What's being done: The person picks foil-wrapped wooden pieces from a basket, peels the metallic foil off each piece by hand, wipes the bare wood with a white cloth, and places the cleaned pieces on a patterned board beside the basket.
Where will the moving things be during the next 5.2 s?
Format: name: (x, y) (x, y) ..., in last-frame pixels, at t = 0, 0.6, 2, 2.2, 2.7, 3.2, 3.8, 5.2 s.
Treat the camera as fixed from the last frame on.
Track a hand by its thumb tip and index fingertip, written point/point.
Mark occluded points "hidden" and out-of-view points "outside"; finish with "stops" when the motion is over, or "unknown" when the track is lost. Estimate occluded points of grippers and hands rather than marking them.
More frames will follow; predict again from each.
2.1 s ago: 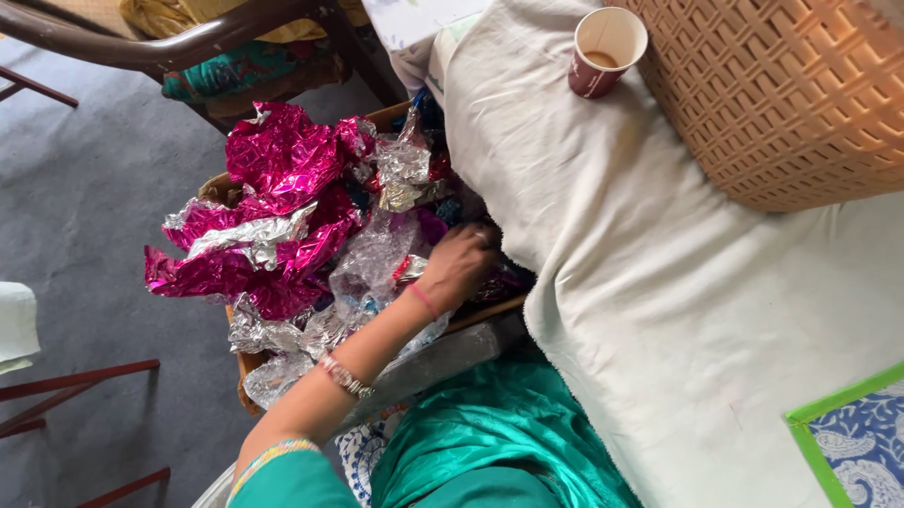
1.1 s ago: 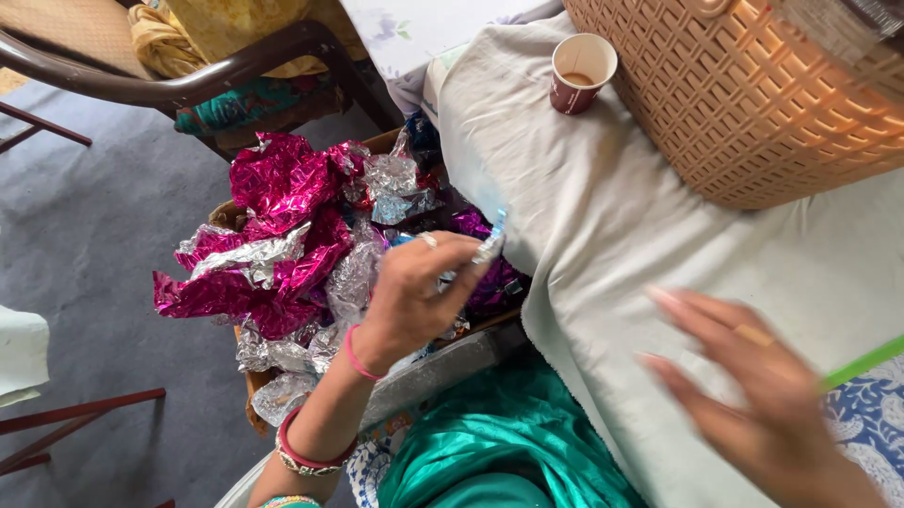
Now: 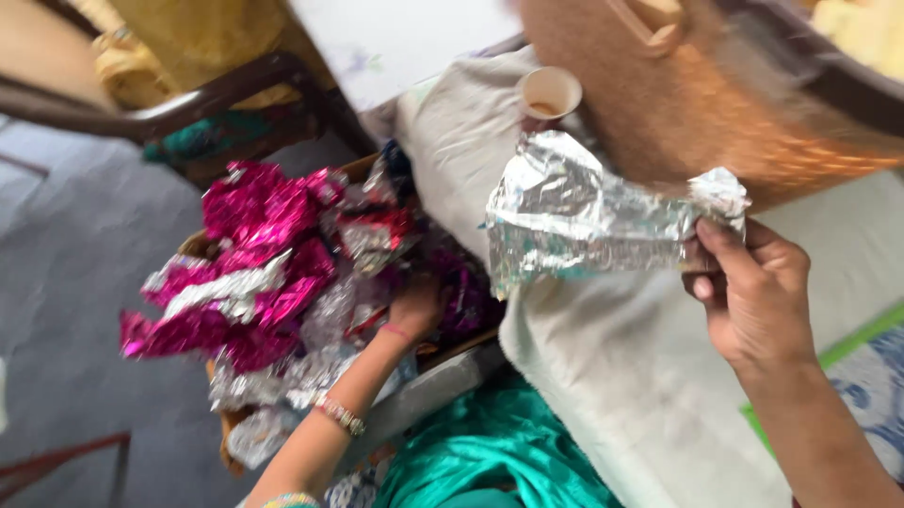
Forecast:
silver and blue foil sheet: (600, 219) (732, 355) (846, 412) (847, 412) (828, 418) (836, 422) (784, 434) (816, 444)
left hand: (450, 291)/(436, 279) (654, 344)/(647, 251) (809, 366)/(799, 356) (816, 345)/(805, 348) (763, 325)/(751, 326) (761, 325)/(764, 328) (765, 333)/(759, 332) (802, 467)/(859, 408)
right hand: (715, 226)/(711, 232) (854, 397)/(841, 384) outside outside outside outside (885, 492)/(891, 463) outside

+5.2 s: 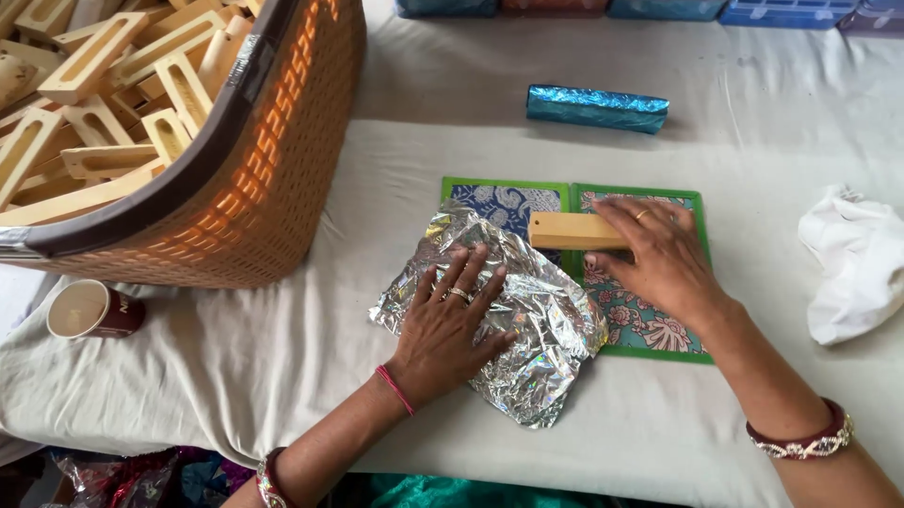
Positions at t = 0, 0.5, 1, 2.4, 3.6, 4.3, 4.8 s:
silver and blue foil sheet: (506, 313) (511, 264) (505, 263) (521, 301) (547, 309) (547, 304) (547, 285)
long wooden block: (596, 231) (714, 182) (723, 191) stops
left hand: (514, 335)/(498, 267) (529, 281)/(507, 219) (534, 286)/(509, 221) (551, 210)/(529, 229) (569, 255)/(567, 211) (549, 247)/(552, 204) (541, 253)/(538, 206)
right hand: (595, 261)/(601, 206) (705, 205)/(729, 169) (583, 268)/(595, 246) (588, 250)/(589, 245) (531, 314)/(537, 252) (545, 319)/(561, 237) (634, 287)/(635, 240)

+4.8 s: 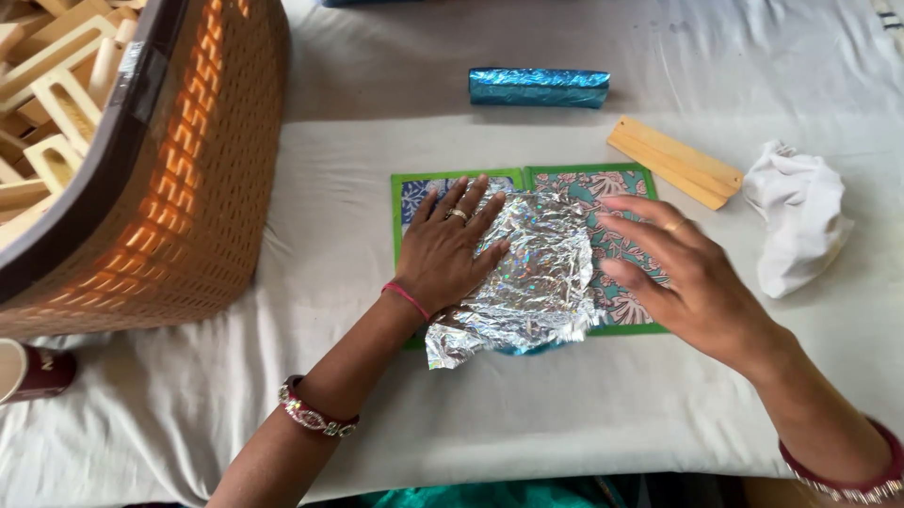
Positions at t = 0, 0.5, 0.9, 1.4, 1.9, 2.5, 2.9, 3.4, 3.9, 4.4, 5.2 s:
silver and blue foil sheet: (516, 275) (515, 295) (516, 292) (517, 284) (514, 290) (518, 296) (523, 303) (535, 273) (532, 295) stops
long wooden block: (675, 162) (675, 162) (675, 162) (675, 162) (675, 162) (675, 162) (675, 162) (675, 162) (688, 169) (685, 167) (607, 176)
left hand: (506, 244)/(498, 195) (502, 238)/(505, 192) (507, 238)/(510, 192) (506, 238)/(510, 193) (481, 223)/(460, 174) (522, 248)/(513, 200) (528, 256)/(534, 210) (553, 305)/(552, 225) stops
right hand: (601, 272)/(598, 224) (503, 370)/(490, 301) (509, 384)/(496, 353) (490, 443)/(452, 401) (533, 305)/(554, 225) (533, 313)/(552, 230) (536, 304)/(556, 218) (638, 277)/(651, 221) (689, 182)/(703, 146) (689, 184)/(696, 148) (622, 206)/(627, 152)

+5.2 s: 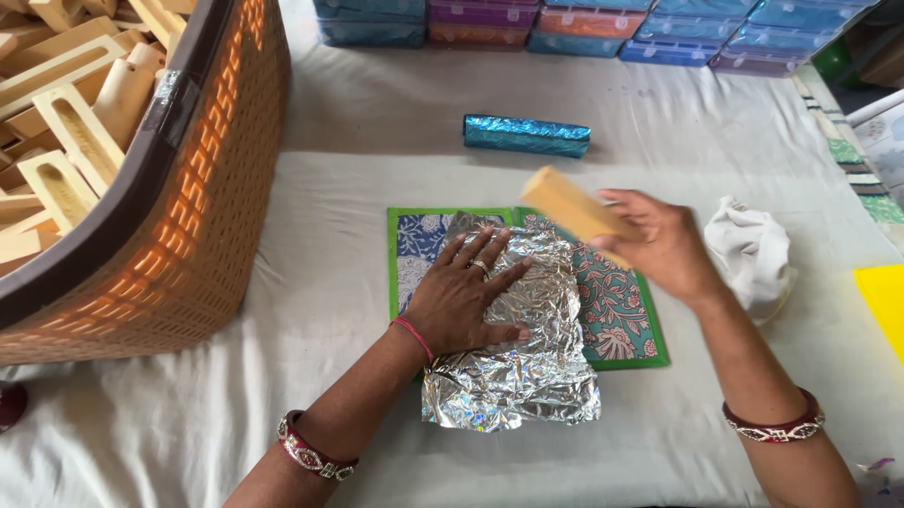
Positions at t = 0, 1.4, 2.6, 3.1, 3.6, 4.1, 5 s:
silver and blue foil sheet: (511, 325) (494, 332) (501, 326) (499, 328) (498, 331) (516, 328) (520, 328)
long wooden block: (583, 216) (495, 251) (508, 249) (507, 252) (505, 254) (505, 276) (513, 278)
left hand: (531, 336)/(527, 257) (466, 249)/(455, 198) (464, 237)/(455, 205) (453, 228)/(449, 190) (456, 237)/(456, 210) (462, 275)/(460, 258) (460, 280)/(460, 263)
right hand: (594, 243)/(597, 194) (510, 276)/(505, 231) (545, 234)/(539, 226) (544, 249)/(538, 224) (541, 260)/(538, 245) (544, 284)/(544, 275) (548, 281)/(545, 245)

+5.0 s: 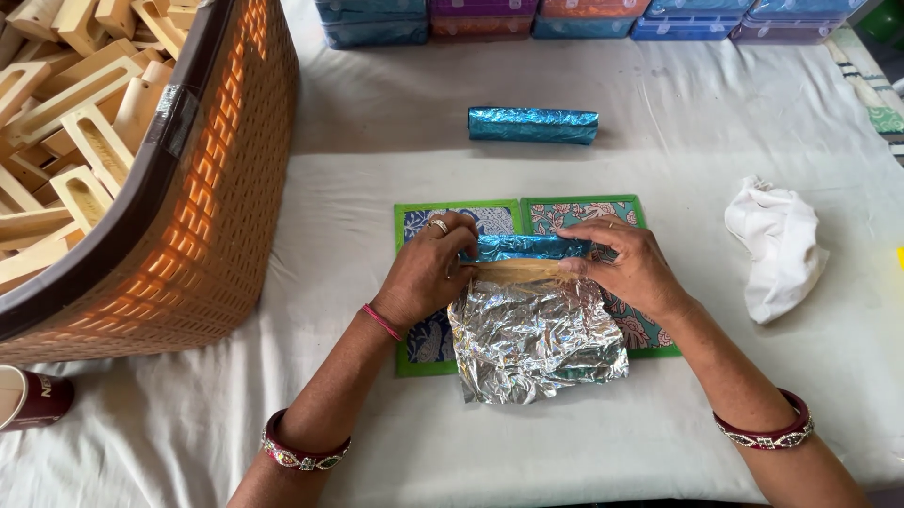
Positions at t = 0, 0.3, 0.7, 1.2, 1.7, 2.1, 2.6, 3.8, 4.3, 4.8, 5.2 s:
silver and blue foil sheet: (534, 317) (536, 318) (536, 320) (536, 318) (538, 307) (539, 302) (537, 266) (526, 273) (529, 268) (535, 269) (525, 278)
left hand: (473, 271)/(471, 254) (488, 285)/(491, 232) (482, 276)/(490, 258) (487, 281)/(487, 271) (482, 284)/(468, 276) (481, 281)/(470, 230) (476, 279)/(466, 239) (444, 280)/(457, 224) (477, 280)/(475, 230) (476, 282)/(475, 237) (473, 281)/(470, 228)
right hand: (562, 270)/(557, 233) (561, 272)/(560, 235) (571, 255)/(566, 227) (565, 274)/(561, 237) (563, 280)/(560, 238) (563, 280)/(563, 238) (567, 267)/(557, 230) (564, 290)/(547, 248) (567, 281)/(547, 239) (589, 247)/(587, 220) (568, 274)/(559, 243)

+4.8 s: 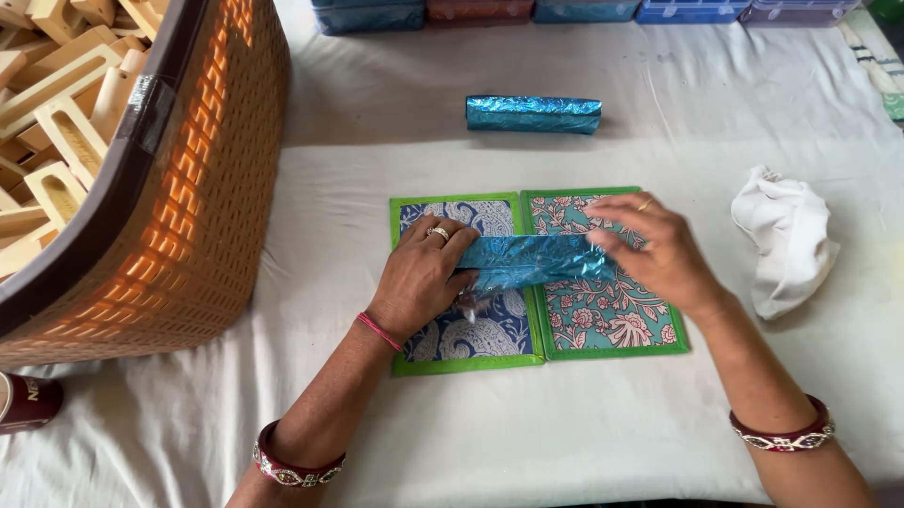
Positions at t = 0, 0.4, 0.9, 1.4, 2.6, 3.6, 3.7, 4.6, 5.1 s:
left hand: (474, 277)/(473, 231) (470, 276)/(467, 222) (445, 278)/(469, 214) (533, 361)/(529, 327) (473, 278)/(476, 242) (481, 282)/(469, 240) (481, 282)/(469, 239) (490, 300)/(474, 238) (482, 292)/(466, 258)
right hand: (590, 241)/(587, 213) (567, 269)/(559, 237) (568, 280)/(560, 241) (573, 283)/(561, 239) (560, 267)/(557, 226) (563, 283)/(556, 234) (569, 282)/(565, 228) (569, 278)/(560, 247) (561, 291)/(555, 233)

